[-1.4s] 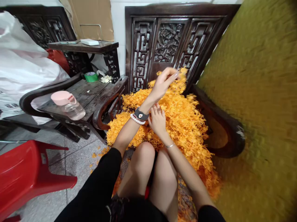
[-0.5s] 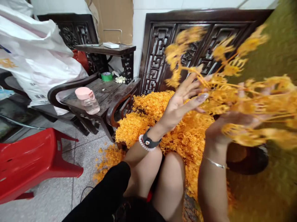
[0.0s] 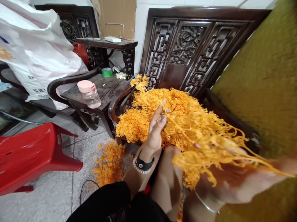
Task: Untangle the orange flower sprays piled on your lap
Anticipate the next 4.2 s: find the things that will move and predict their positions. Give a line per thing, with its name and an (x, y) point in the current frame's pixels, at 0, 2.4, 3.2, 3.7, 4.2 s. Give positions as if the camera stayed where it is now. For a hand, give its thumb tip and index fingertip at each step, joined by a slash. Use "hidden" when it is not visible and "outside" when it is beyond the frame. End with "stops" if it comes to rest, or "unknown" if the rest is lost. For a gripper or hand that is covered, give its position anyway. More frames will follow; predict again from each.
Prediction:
orange flower spray: (169, 117) hidden hidden hidden (151, 179)
orange flower sprays with looped stems: (218, 148) hidden hidden (201, 141) (205, 144)

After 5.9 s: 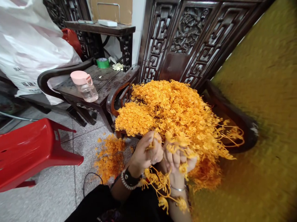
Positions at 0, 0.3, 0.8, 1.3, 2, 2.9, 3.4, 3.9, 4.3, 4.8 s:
orange flower spray: (162, 176) (164, 174) (164, 174) (152, 171) (152, 169) (155, 174) (156, 176) (156, 174) (157, 173) (162, 174)
left hand: (152, 137)/(153, 148) (152, 134)/(159, 136) (152, 133)/(160, 129) (151, 135)/(151, 122) (157, 142)/(156, 150) (161, 146)/(157, 145) (151, 138)/(150, 150) (152, 139)/(158, 149) (152, 139)/(162, 147) (156, 141)/(161, 144)
right hand: (185, 147)/(178, 164) (180, 147)/(177, 163) (177, 147)/(168, 151) (152, 143)/(154, 148) (160, 144)/(159, 150) (167, 153)/(163, 162) (170, 152)/(167, 165) (172, 151)/(169, 166) (175, 152)/(175, 169) (176, 152)/(173, 170)

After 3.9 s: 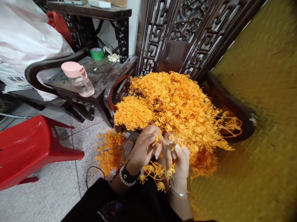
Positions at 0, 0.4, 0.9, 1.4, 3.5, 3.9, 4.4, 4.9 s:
orange flower spray: (159, 168) (159, 167) (165, 167) (160, 164) (159, 166) (159, 168) (158, 171) (160, 171)
left hand: (153, 133)/(160, 143) (154, 133)/(164, 141) (157, 135)/(163, 138) (159, 136)/(160, 144) unknown
right hand: (175, 144)/(171, 159) (177, 146)/(177, 162) (178, 145)/(175, 162) (163, 144)/(163, 150) (165, 153)/(166, 161) (172, 156)/(175, 157) (154, 154)/(167, 162) (171, 154)/(172, 162)

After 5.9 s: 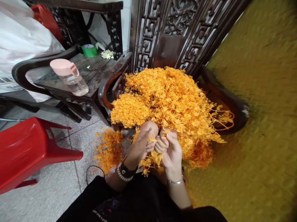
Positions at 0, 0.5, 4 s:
orange flower spray: (152, 157) (154, 153) (256, 130)
left hand: (149, 127)/(146, 139) (147, 127)/(150, 135) (147, 149)/(146, 164)
right hand: (168, 132)/(169, 144) (183, 124)/(181, 133) (267, 108)/(234, 117)

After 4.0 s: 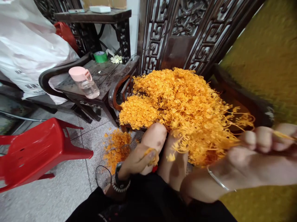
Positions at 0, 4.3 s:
left hand: (156, 151)/(155, 167) (150, 133)/(149, 142)

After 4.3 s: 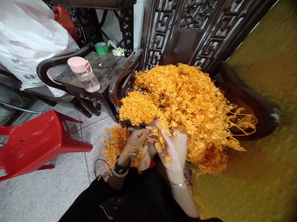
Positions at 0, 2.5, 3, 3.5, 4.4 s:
orange flower spray: (146, 143) hidden (177, 168) (175, 168) (158, 151)
left hand: (150, 129)/(149, 138) (165, 155)/(173, 159) (159, 137)/(159, 141) (162, 137)/(167, 141) (162, 139)/(163, 139)

